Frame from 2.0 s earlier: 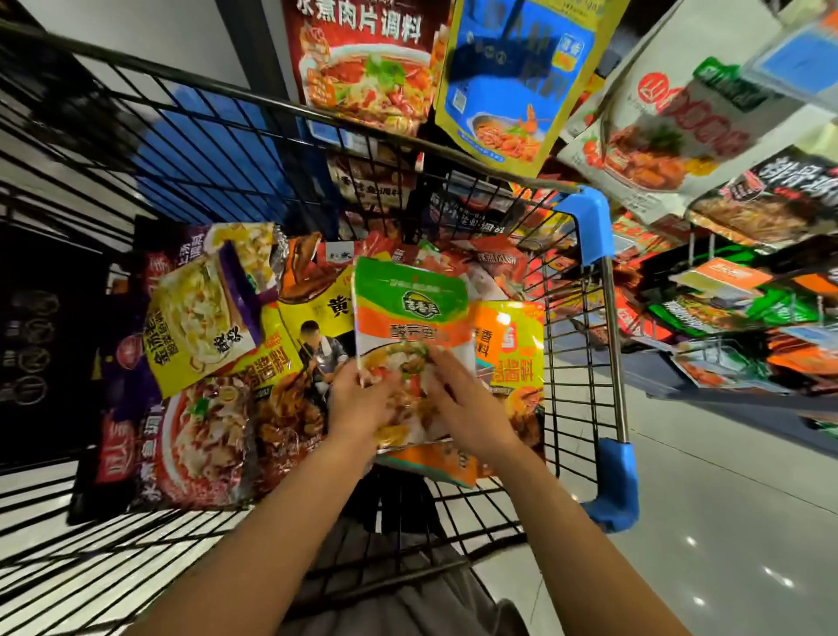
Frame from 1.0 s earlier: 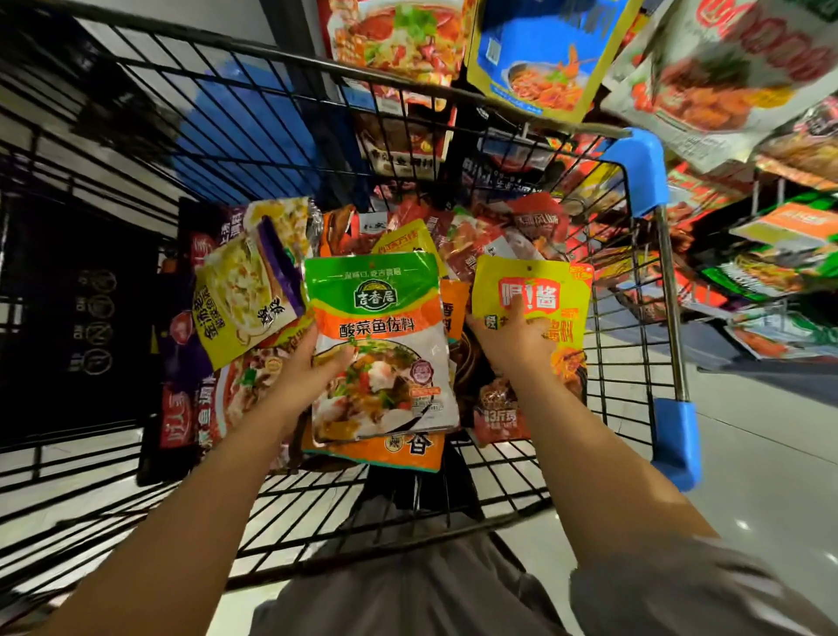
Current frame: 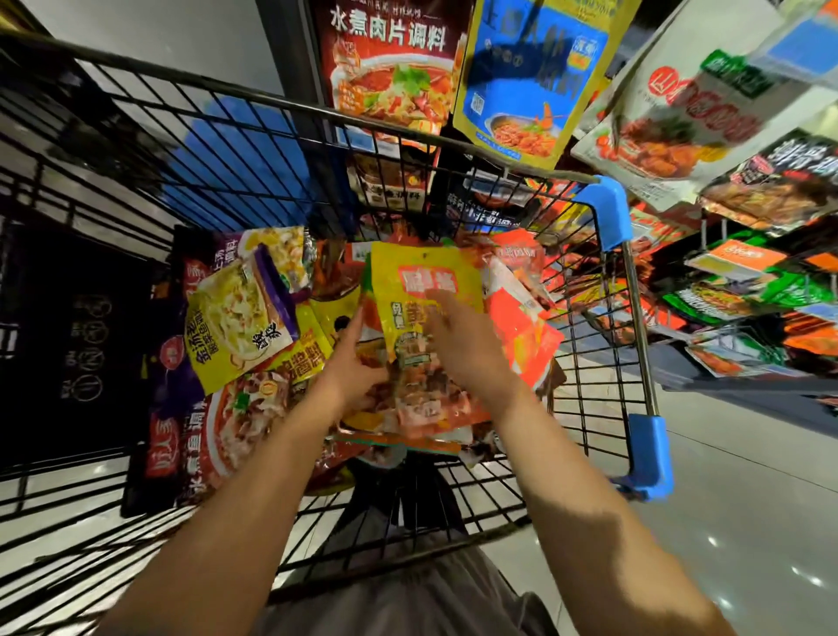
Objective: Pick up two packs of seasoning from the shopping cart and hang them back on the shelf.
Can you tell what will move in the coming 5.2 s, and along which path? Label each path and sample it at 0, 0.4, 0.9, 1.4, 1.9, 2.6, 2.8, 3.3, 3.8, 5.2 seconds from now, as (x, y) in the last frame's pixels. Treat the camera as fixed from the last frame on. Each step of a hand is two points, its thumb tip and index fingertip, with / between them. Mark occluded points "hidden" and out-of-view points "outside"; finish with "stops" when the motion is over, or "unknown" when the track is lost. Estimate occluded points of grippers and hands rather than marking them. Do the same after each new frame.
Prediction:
green and white pickled fish seasoning packet: (371, 344) (392, 347) (378, 300) (365, 262) (437, 180) outside outside outside outside hidden
yellow and orange braised chicken sauce packet: (429, 334) (464, 325) (444, 346) (458, 327) (675, 201) outside outside outside outside hidden
orange boiled fish seasoning packet: (406, 443) (411, 445) (430, 444) (459, 442) (508, 439) outside outside outside outside hidden
left hand: (392, 367)/(362, 305) (394, 334)/(360, 318) (407, 359)/(363, 316) (397, 347)/(352, 292) (455, 224)/(407, 154) outside outside outside outside unknown
right hand: (431, 316)/(428, 292) (421, 377)/(441, 335) (441, 389)/(446, 354) (466, 371)/(505, 317) (690, 287)/(830, 217) outside outside outside outside unknown

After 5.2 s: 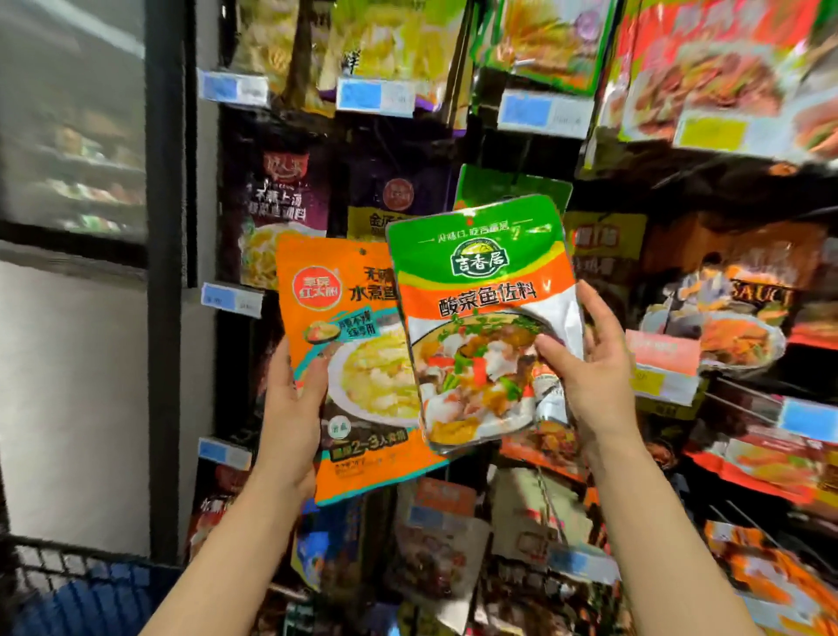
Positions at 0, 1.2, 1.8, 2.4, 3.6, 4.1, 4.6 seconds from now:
green and white pickled fish seasoning packet: (487, 321) (518, 242) (521, 229) (509, 247) (437, 327) stops
orange boiled fish seasoning packet: (360, 367) (356, 329) (353, 333) (329, 351) (336, 454) (348, 408) (354, 399)
left hand: (326, 358)/(317, 326) (308, 317)/(293, 291) (307, 321)/(291, 297) (279, 344)/(262, 317) (294, 500)/(269, 452) (310, 455)/(277, 412) (329, 456)/(288, 422)
right hand: (533, 342)/(574, 287) (556, 262)/(594, 227) (561, 251)/(598, 219) (526, 269)/(558, 240) (360, 471)/(398, 425) (368, 427)/(399, 386) (381, 417)/(403, 372)

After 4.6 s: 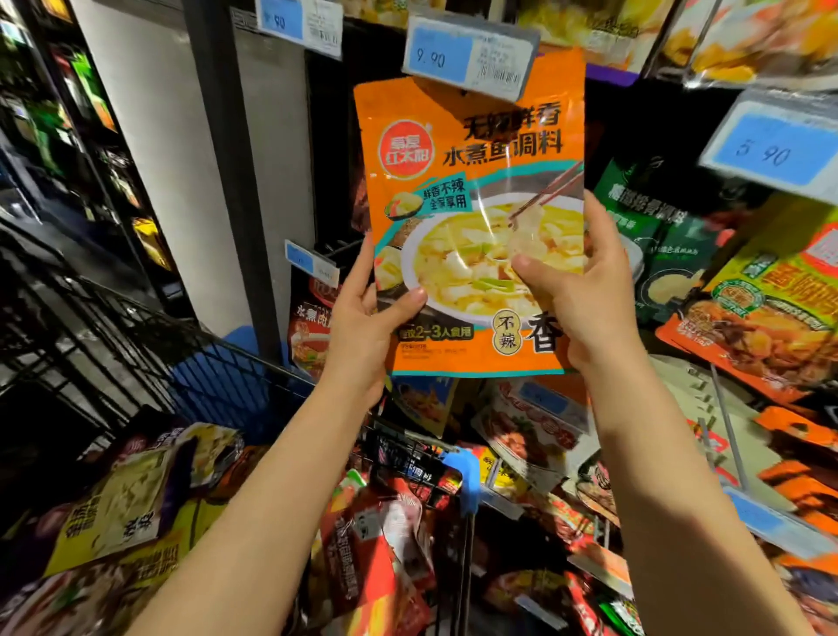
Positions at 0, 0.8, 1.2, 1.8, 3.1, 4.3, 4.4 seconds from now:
orange boiled fish seasoning packet: (474, 220) (480, 233) (496, 202) (494, 190) hidden hidden hidden
purple and yellow fish seasoning packet: (111, 514) (111, 514) (111, 514) (111, 514) (79, 500) (38, 583) (63, 577)
left hand: (426, 297)/(377, 239) (422, 284)/(398, 234) (422, 291)/(399, 253) (417, 338)/(410, 290) (39, 560)/(58, 541) (70, 613)/(86, 547) (68, 605)/(84, 538)
right hand: (514, 256)/(570, 183) (520, 257)/(591, 185) (523, 226)/(579, 183) (496, 285)/(533, 244) (167, 531)/(139, 515) (69, 625)/(103, 607) (198, 570)/(257, 528)

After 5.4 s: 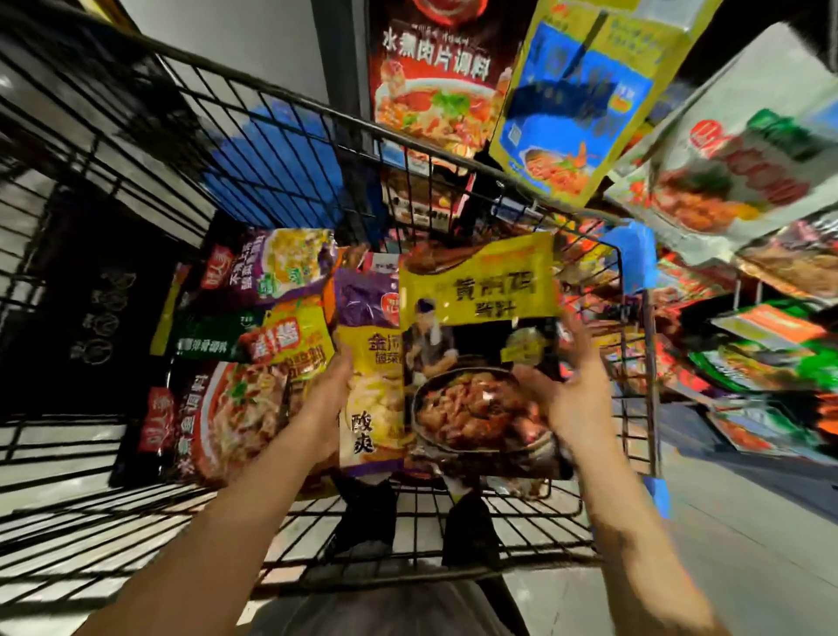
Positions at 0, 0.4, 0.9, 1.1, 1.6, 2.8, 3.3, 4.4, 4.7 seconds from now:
purple and yellow fish seasoning packet: (371, 371) (334, 356) (148, 283) outside outside (302, 281) (364, 309) outside hidden
yellow and black braised chicken sauce packet: (482, 357) (431, 374) (292, 333) (130, 351) (114, 365) (391, 342) (379, 378) (217, 188) (172, 155)
dark red boiled fish seasoning packet: (216, 420) (216, 420) (216, 420) (238, 409) (296, 380) (575, 321) (469, 397) (431, 196) (395, 125)
left hand: (364, 341)/(370, 354) (394, 379)/(354, 340) (246, 366)/(208, 303) (84, 389)/(14, 324) (71, 406)/outside (366, 358)/(341, 305) (401, 364)/(374, 334) (251, 242)/(201, 133) (128, 251)/(147, 100)
right hand: (515, 373)/(548, 311) (462, 375)/(489, 328) (374, 324)/(389, 289) (300, 366)/(300, 349) (374, 345)/(369, 337) (583, 340)/(587, 321) (489, 415)/(506, 399) (628, 204)/(645, 129) (649, 137)/(682, 18)

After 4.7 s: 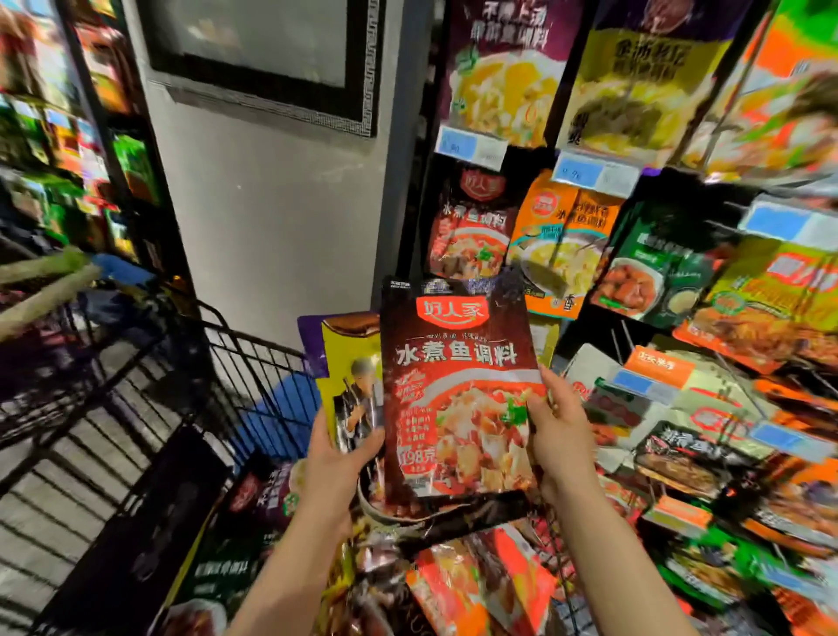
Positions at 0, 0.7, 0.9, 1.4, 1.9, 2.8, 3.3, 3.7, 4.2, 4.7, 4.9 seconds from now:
purple and yellow fish seasoning packet: (316, 357) (337, 359) (332, 286) (325, 251) (330, 250) (304, 269) (301, 285) (276, 300) (270, 325) (385, 305) (470, 305)
yellow and black braised chicken sauce packet: (356, 400) (383, 404) (381, 324) (380, 283) (394, 283) (387, 298) (388, 319) (366, 333) (368, 348) (478, 359) (570, 369)
dark red boiled fish seasoning packet: (462, 391) (481, 382) (482, 302) (470, 241) (482, 239) (479, 232) (480, 231) (466, 222) (471, 233) stops
left hand: (387, 424)/(341, 380) (397, 404)/(351, 383) (407, 331)/(368, 307) (395, 295)/(347, 278) (406, 300)/(363, 269) (386, 317)/(330, 296) (381, 329)/(329, 311) (356, 347)/(302, 328) (350, 366)/(307, 346) (453, 374)/(427, 334) (532, 363)/(491, 327)
right hand: (530, 392)/(527, 360) (542, 394)/(535, 367) (540, 313)/(541, 287) (524, 260)/(523, 239) (538, 258)/(538, 237) (535, 247)/(532, 221) (539, 247)/(533, 222) (513, 243)/(520, 217) (492, 265)/(503, 245) (520, 377)/(532, 340) (615, 394)/(637, 364)

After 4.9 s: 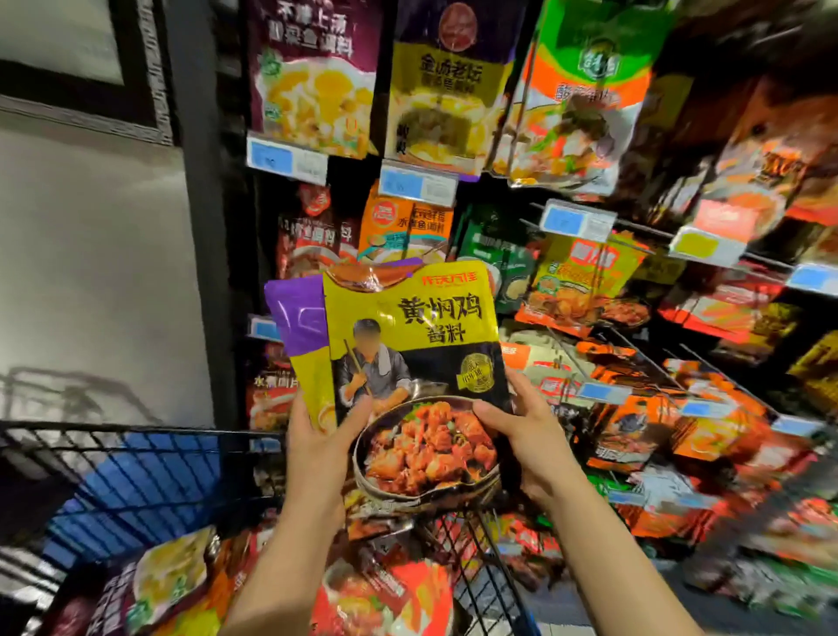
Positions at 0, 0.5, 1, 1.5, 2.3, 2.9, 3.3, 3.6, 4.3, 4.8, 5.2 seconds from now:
purple and yellow fish seasoning packet: (304, 341) (390, 311) (501, 363) (556, 387) (632, 373) (650, 372) (632, 362) (611, 365) (611, 379) (540, 321) (477, 208)
yellow and black braised chicken sauce packet: (419, 387) (530, 315) (602, 377) (649, 399) (741, 352) (757, 342) (753, 346) (694, 319) (677, 299) stops
left hand: (378, 393)/(335, 359) (377, 329)/(368, 299) (482, 366)/(474, 343) (536, 383)/(536, 360) (610, 371)/(614, 352) (627, 373)/(630, 357) (609, 364)/(612, 345) (583, 364)/(593, 348) (578, 375)/(581, 359) (492, 323)/(498, 301) (380, 230)/(365, 184)
right hand: (463, 401)/(478, 366) (575, 336)/(597, 308) (645, 397)/(658, 369) (688, 419)/(705, 397) (776, 385)/(796, 361) (785, 387)/(806, 367) (787, 380)/(808, 358) (725, 344)/(735, 327) (684, 355)/(677, 350) (580, 371)/(603, 291) (515, 252)/(559, 176)

